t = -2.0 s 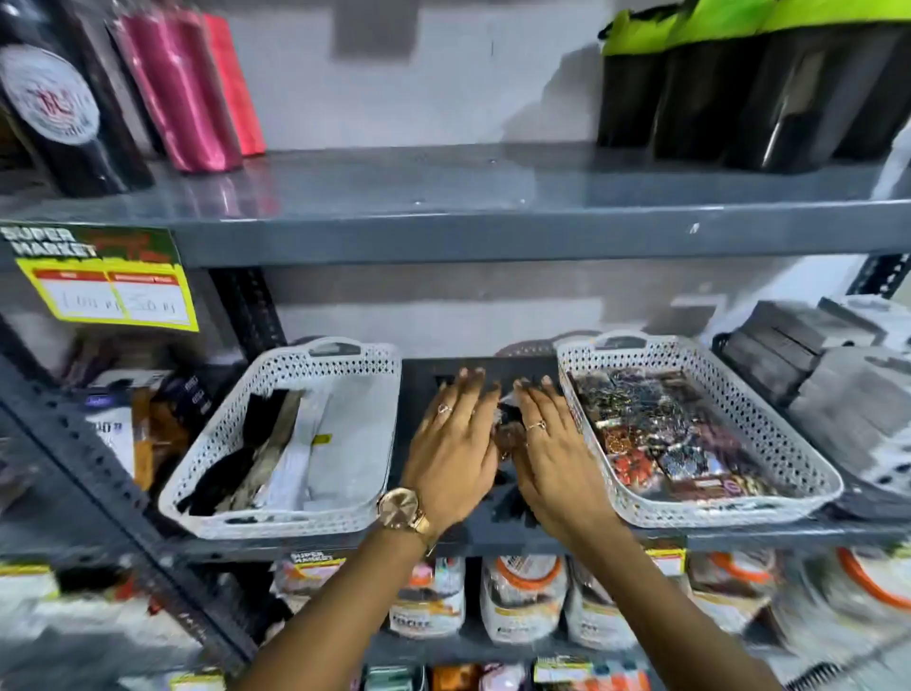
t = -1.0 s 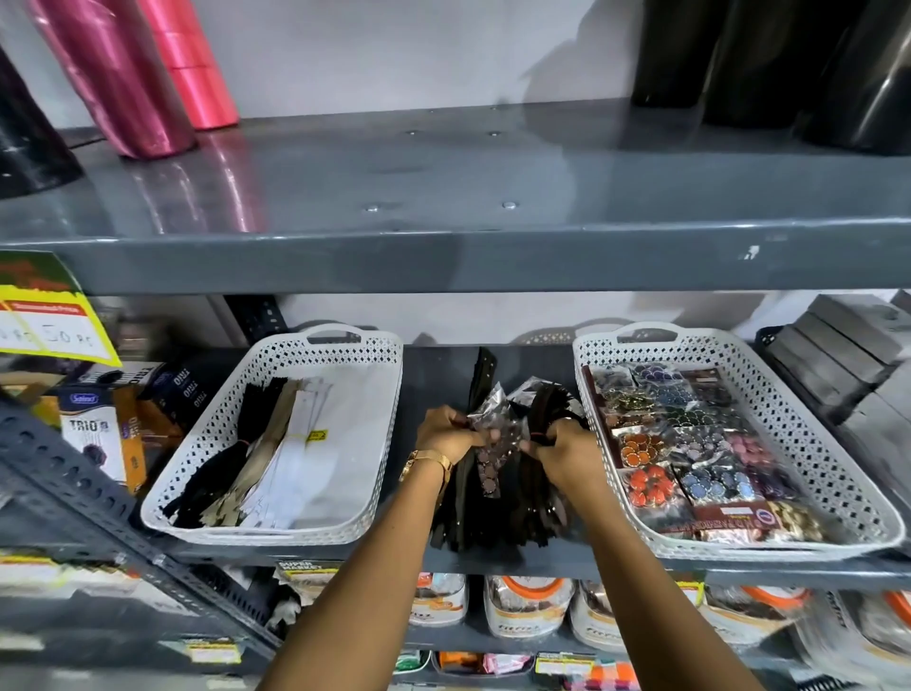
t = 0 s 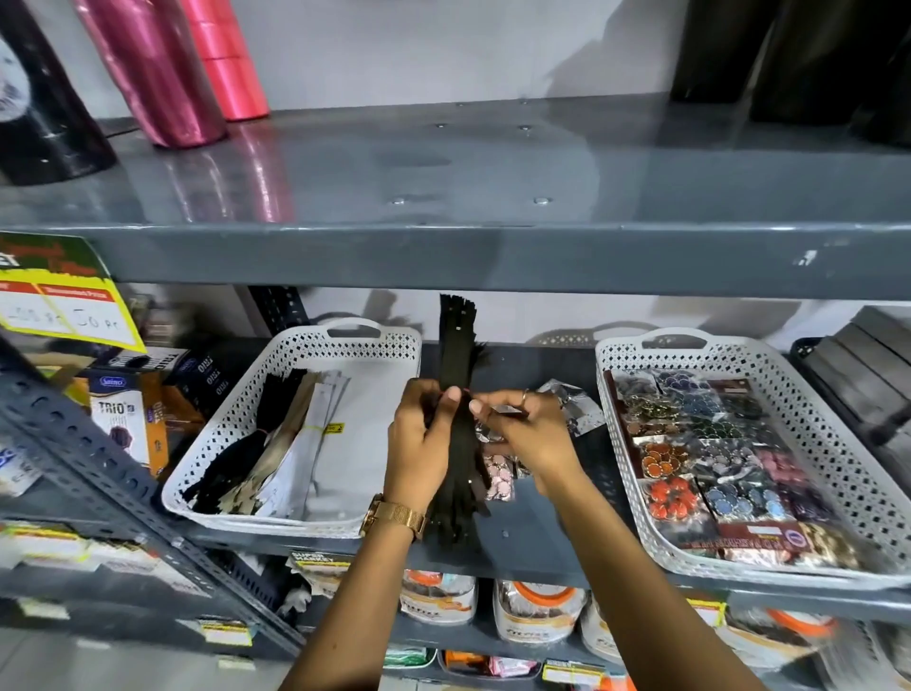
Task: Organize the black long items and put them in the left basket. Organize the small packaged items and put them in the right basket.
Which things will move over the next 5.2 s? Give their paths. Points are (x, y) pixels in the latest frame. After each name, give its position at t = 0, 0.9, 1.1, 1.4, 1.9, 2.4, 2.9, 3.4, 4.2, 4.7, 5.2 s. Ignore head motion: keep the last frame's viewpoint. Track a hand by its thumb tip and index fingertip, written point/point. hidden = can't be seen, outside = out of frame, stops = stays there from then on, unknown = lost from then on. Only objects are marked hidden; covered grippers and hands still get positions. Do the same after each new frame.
olive-black zipper bundle: (455, 420) (463, 436) (456, 434) (432, 431) (421, 448) stops
brown-black zipper bundle: (471, 435) (475, 445) (468, 443) (448, 437) (446, 444) stops
packet of cream-green buttons: hidden hidden hidden hidden hidden (561, 504) (558, 510) (566, 508) (765, 479) (759, 510) (767, 515)
packet of pink buttons: (498, 477) (545, 513) (553, 510) (553, 510) hidden hidden hidden hidden (545, 518) (649, 443) (689, 511)
left hand: (452, 386)/(446, 392) (473, 418)/(454, 394) (460, 441)/(440, 407) (445, 438)/(444, 405) (525, 465)/(515, 449) (586, 546)/(538, 429) (538, 511)/(536, 456) (548, 501)/(535, 472) (572, 528)/(525, 484) (678, 479)/(665, 420) (696, 518)/(701, 451)
right hand: (481, 401)/(475, 402) (514, 476)/(532, 417) (509, 439)/(535, 394) (506, 411)/(535, 377) (512, 469)/(539, 422) (589, 420)/(582, 405) (617, 509)/(603, 494) (597, 497)/(591, 491) (761, 486)/(766, 462) (758, 498)/(772, 483) (767, 491)/(796, 485)

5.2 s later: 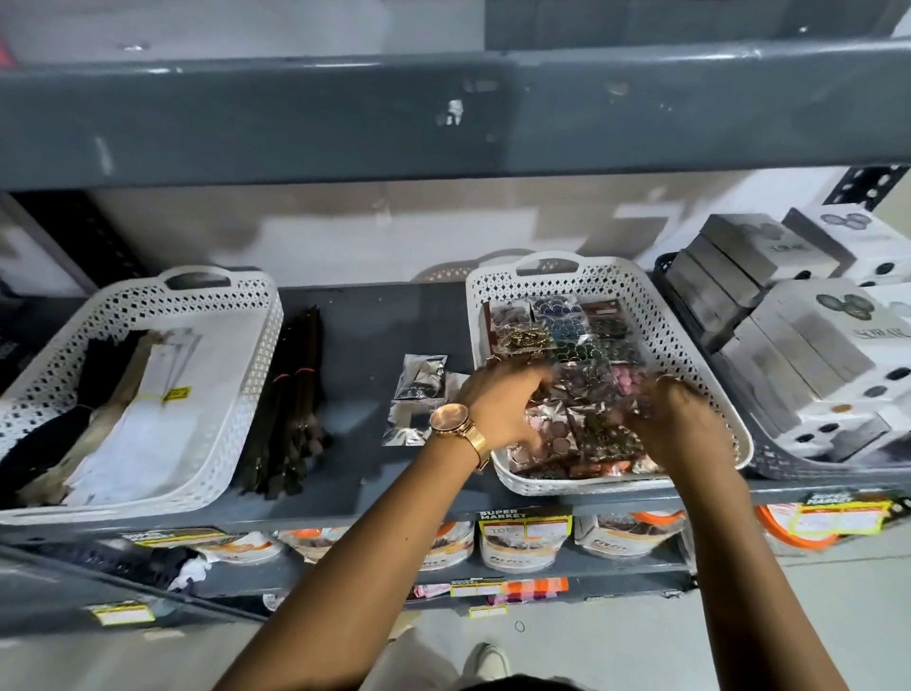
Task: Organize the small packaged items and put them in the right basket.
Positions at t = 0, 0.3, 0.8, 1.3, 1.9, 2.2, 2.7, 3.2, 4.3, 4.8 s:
packet of blue buttons: (408, 423) (408, 423) (384, 423) (478, 332) (528, 380) (518, 389) stops
packet of dark buttons: (421, 378) (421, 378) (417, 375) (555, 312) (583, 381) stops
packet of brown-gold buttons: (456, 431) (456, 431) (456, 431) (456, 431) (456, 431) (456, 431) (456, 431) (451, 424) (508, 302) (530, 333)
clear shiny button packet: (455, 388) (455, 388) (455, 388) (455, 388) (455, 388) (455, 388) (455, 388) (432, 378) (567, 314) (579, 335)
left hand: (544, 441)/(553, 376) (423, 385)/(387, 368) (397, 431)/(373, 416) (495, 334)/(502, 316) (531, 388)/(531, 383) (506, 361)/(533, 341) (457, 407)/(432, 389) (452, 414)/(422, 392) (500, 303)/(512, 280) (509, 326)/(535, 315)
right hand: (609, 407)/(639, 398) (489, 353)/(483, 336) (417, 374)/(417, 346) (547, 329)/(543, 316) (602, 389)/(578, 376) (608, 375)/(580, 366) (465, 367)/(456, 346) (435, 374)/(423, 357) (584, 333)/(574, 325) (606, 322)/(592, 318)

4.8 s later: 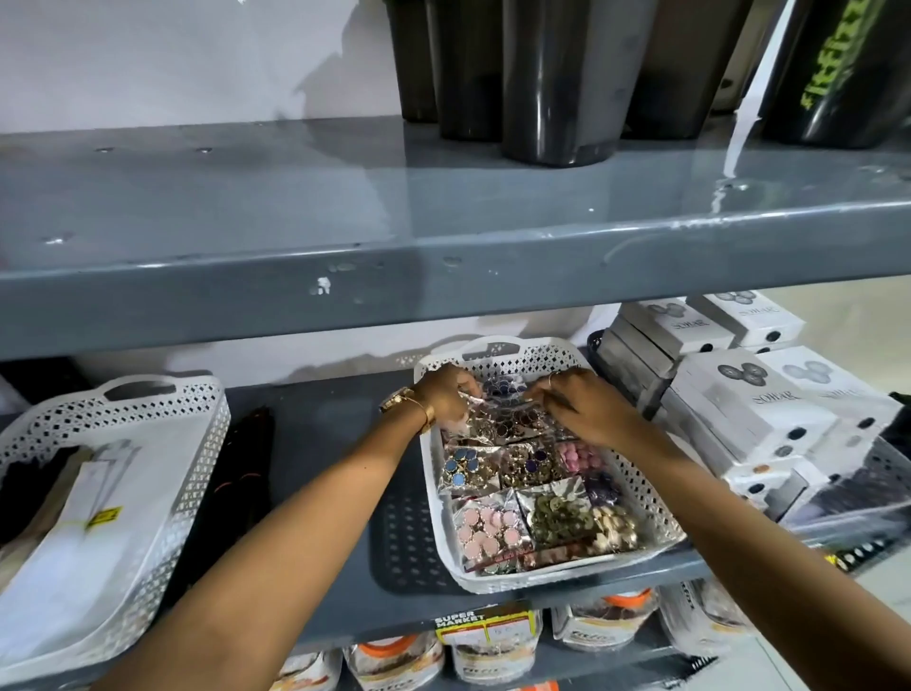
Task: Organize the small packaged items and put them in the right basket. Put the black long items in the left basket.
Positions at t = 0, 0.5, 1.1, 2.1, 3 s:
olive-black zipper bundle: (218, 503) (218, 503) (209, 519) (50, 460) (121, 525)
brown-black zipper bundle: (251, 492) (251, 492) (251, 480) (126, 419) (137, 524)
packet of brown-gold buttons: (474, 417) (464, 436) stops
left hand: (453, 412)/(479, 399) (446, 404)/(451, 377) (246, 494)/(232, 485) (22, 470)/(43, 426) (96, 553)/(113, 528)
right hand: (543, 402)/(531, 398) (541, 415)/(535, 393) (260, 485)/(285, 477) (110, 416)/(112, 421) (114, 542)/(123, 524)

